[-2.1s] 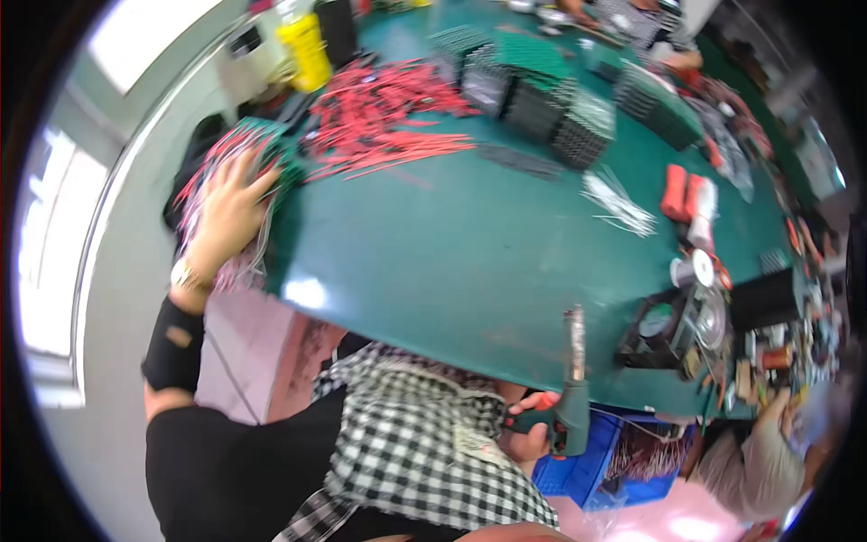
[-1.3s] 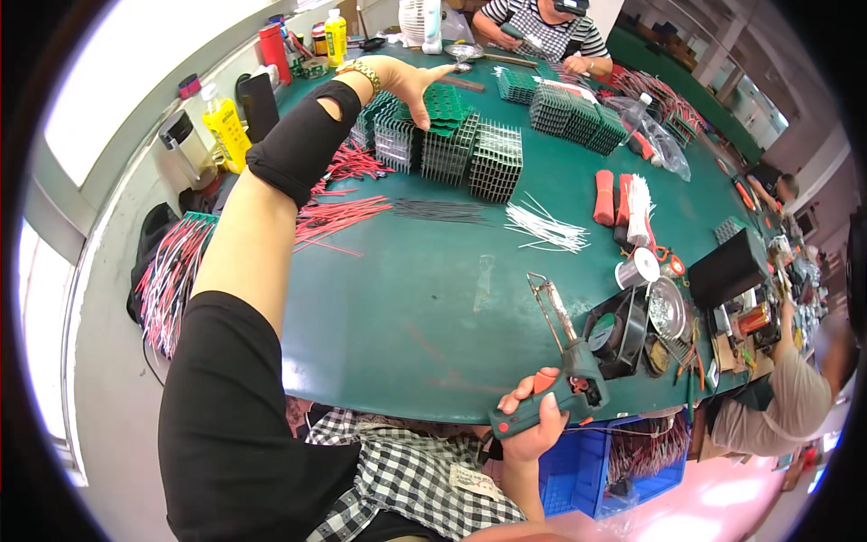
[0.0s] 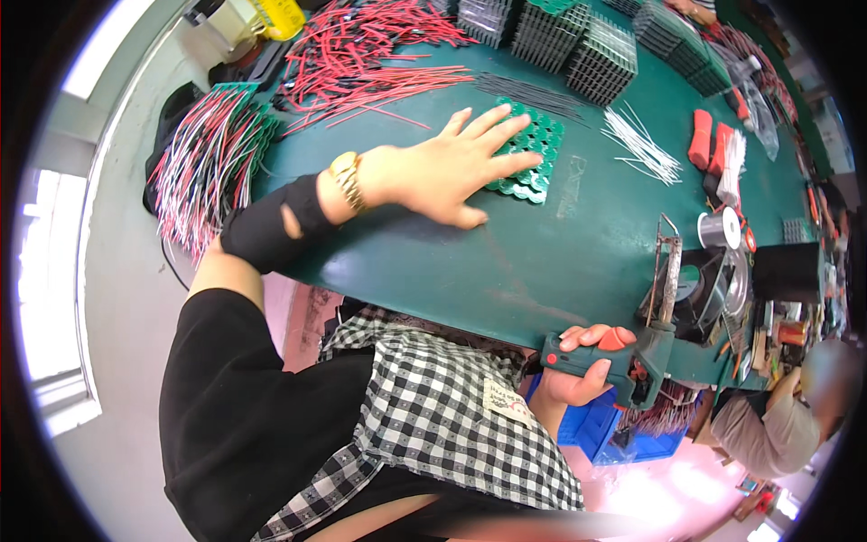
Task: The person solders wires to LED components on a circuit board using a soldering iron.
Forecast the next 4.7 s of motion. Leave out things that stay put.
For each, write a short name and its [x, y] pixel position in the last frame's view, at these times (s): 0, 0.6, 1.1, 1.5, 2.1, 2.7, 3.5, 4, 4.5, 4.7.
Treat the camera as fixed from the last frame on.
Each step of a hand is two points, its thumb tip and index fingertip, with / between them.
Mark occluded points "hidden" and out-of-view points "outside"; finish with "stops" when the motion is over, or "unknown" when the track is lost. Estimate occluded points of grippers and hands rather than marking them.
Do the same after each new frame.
green circuit board panel: [519, 156] [501, 158] [520, 164] [520, 164] [520, 164] [524, 171] stops
green circuit board panel: [519, 152] [520, 155] [527, 147] [499, 273] [512, 236] [511, 256] [516, 262] stops
bunch of red wires: [413, 80] [413, 80] [413, 80] [413, 80] [413, 80] [413, 80] [454, 99] outside outside [370, 16]
left hand: [475, 202]/[537, 156] [520, 205]/[547, 134] [505, 169]/[549, 110] [464, 312]/[506, 231] [501, 267]/[525, 197] [528, 245]/[559, 182] [453, 105]/[445, 96] outside/[438, 1] outside outside

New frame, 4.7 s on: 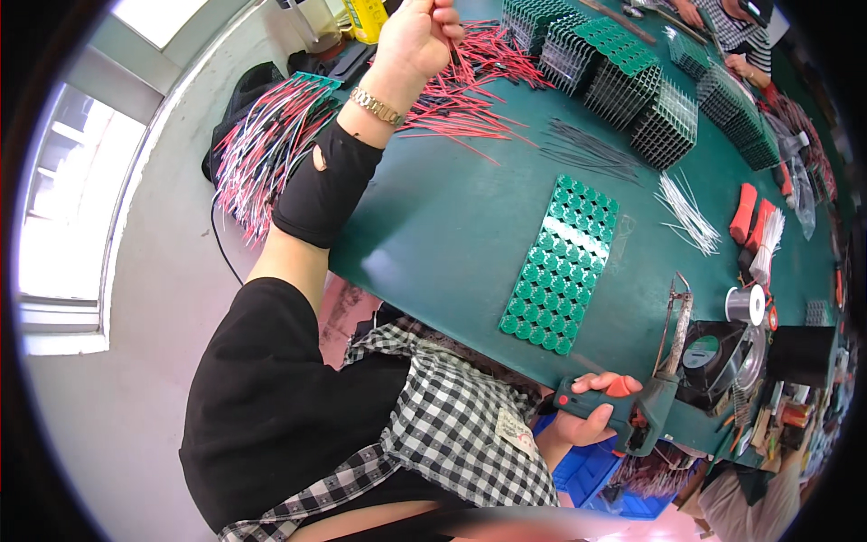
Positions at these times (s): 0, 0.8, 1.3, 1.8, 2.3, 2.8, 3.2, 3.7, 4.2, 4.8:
green soldering gun: [653, 404] [655, 403] [654, 405] [651, 400] [656, 376] [683, 282] [635, 309] [623, 311] [627, 315] [653, 328]
bunch of red wires: [451, 41] [484, 129] [485, 123] [473, 38] [535, 177] [528, 181] [522, 190] stops
red wire with black connector: hidden [489, 167] [488, 154] [424, 165] stops
left hand: outside [488, 100]/[500, 115] [482, 85]/[502, 94] [481, 7]/[490, 27] [544, 182]/[537, 177] [540, 187]/[538, 180] [532, 192]/[530, 185] stops
right hand: [608, 407]/[635, 377] [612, 407]/[637, 376] [610, 407]/[637, 378] [609, 404]/[633, 373] [617, 395]/[628, 365] [644, 313]/[642, 279] [588, 335]/[595, 310] [573, 341]/[583, 322] [576, 341]/[587, 324] [604, 348]/[619, 322]

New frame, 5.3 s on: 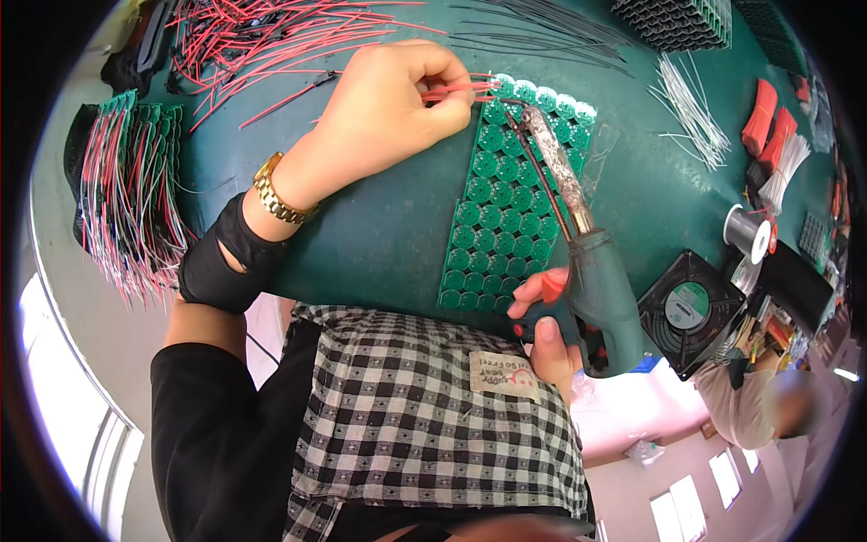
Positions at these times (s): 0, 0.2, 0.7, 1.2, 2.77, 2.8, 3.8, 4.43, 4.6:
green soldering gun: [600, 282] [598, 274] [587, 267] [607, 287] [608, 302] [610, 302] [599, 259] [613, 273] [613, 279]
left hand: [460, 95]/[454, 92] [458, 92]/[451, 87] [453, 96]/[450, 87] [451, 101]/[451, 90] [459, 119]/[449, 111] [459, 118]/[449, 111] [474, 93]/[465, 88] stops
right hand: [545, 321]/[555, 267] [540, 314]/[551, 263] [529, 306]/[536, 275] [544, 318]/[570, 263] [544, 331]/[566, 276] [547, 332]/[571, 276] [538, 301]/[548, 259] [550, 310]/[567, 253] [552, 315]/[569, 256]

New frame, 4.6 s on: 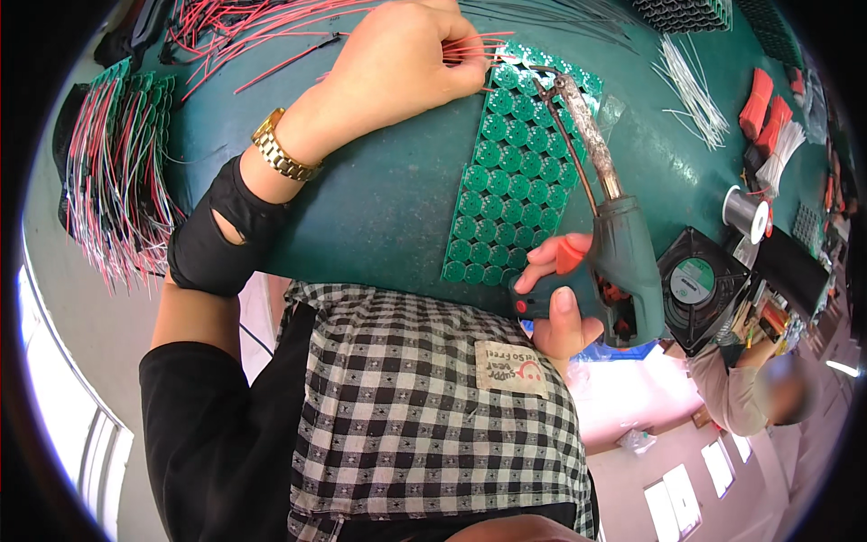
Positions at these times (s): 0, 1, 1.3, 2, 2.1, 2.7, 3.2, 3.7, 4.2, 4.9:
green soldering gun: [625, 253] [601, 281] [590, 275] [606, 296] [602, 291] [622, 281] [602, 281] [591, 282] [585, 272] [596, 321]
bunch of red wires: [463, 51] [449, 106] [448, 106] [454, 101] [454, 98] [464, 91] [490, 64] [484, 92] [484, 91] [490, 95]
left hand: [475, 59]/[468, 57] [470, 112]/[466, 104] [468, 112]/[462, 100] [469, 106]/[464, 97] [468, 104]/[464, 95] [478, 97]/[474, 86] [474, 78]/[489, 63] [506, 104]/[504, 94] [498, 103]/[492, 93] [503, 107]/[500, 97]
right hand: [563, 292]/[576, 231] [544, 317]/[553, 264] [534, 311]/[533, 277] [546, 320]/[563, 269] [547, 322]/[566, 270] [569, 309]/[583, 262] [552, 309]/[563, 261] [530, 307]/[551, 261] [525, 299]/[538, 264] [540, 329]/[568, 282]

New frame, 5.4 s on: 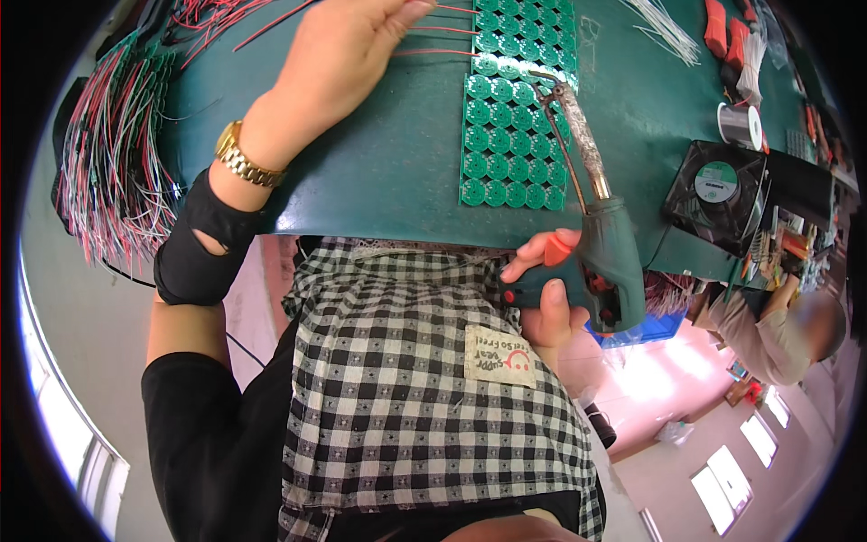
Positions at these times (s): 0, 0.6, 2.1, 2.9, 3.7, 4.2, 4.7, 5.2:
green soldering gun: [610, 248] [583, 247] [582, 284] [588, 290] [567, 278] [560, 278] [593, 289] [638, 269]
bunch of red wires: [420, 7] [422, 82] [425, 102] [427, 101] [434, 103] [435, 102] [429, 104] [441, 99]
left hand: [435, 17]/[428, 4] [434, 80]/[424, 78] [435, 105]/[431, 99] [435, 101]/[427, 93] [443, 106]/[445, 98] [442, 105]/[442, 98] [439, 107]/[439, 100] [447, 105]/[448, 95]
right hand: [552, 287]/[564, 229] [525, 286]/[533, 233] [526, 309]/[533, 264] [531, 310]/[528, 279] [521, 304]/[522, 259] [504, 304]/[511, 260] [542, 304]/[557, 256] [595, 292]/[602, 242]

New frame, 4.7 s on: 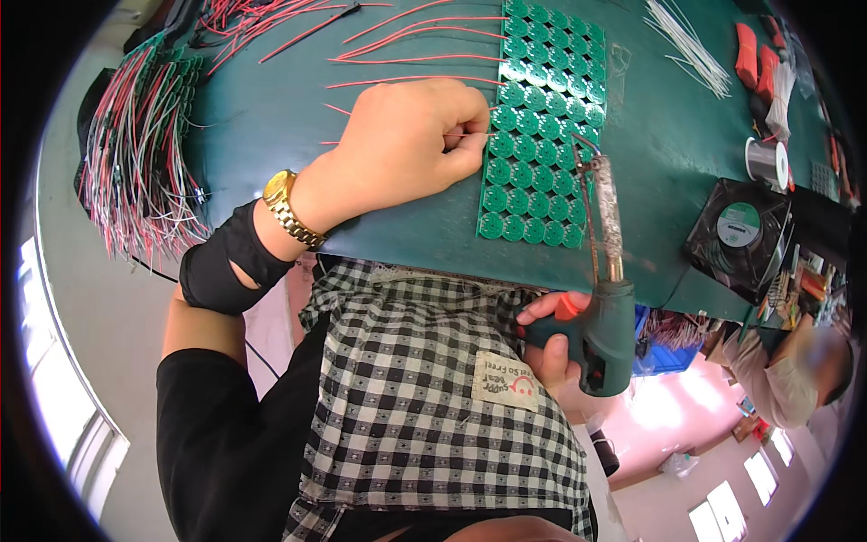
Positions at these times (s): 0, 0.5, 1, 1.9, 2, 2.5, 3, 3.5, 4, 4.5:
green soldering gun: [608, 325] [655, 307] [642, 293] [630, 283] [630, 282] [634, 285] [634, 286] [638, 286] stops
bunch of red wires: [462, 134] [475, 130] [407, 76] stops
left hand: [472, 135]/[472, 128] [480, 133]/[481, 123] outside outside outside outside [337, 5]/outside outside outside outside
right hand: [557, 337]/[577, 289] [610, 327]/[622, 278] [598, 317]/[612, 268] [590, 309]/[600, 260] [588, 308]/[599, 258] [589, 311]/[605, 260] [591, 316]/[603, 258] [595, 310]/[607, 262] [597, 308]/[612, 263] [601, 307]/[615, 262]

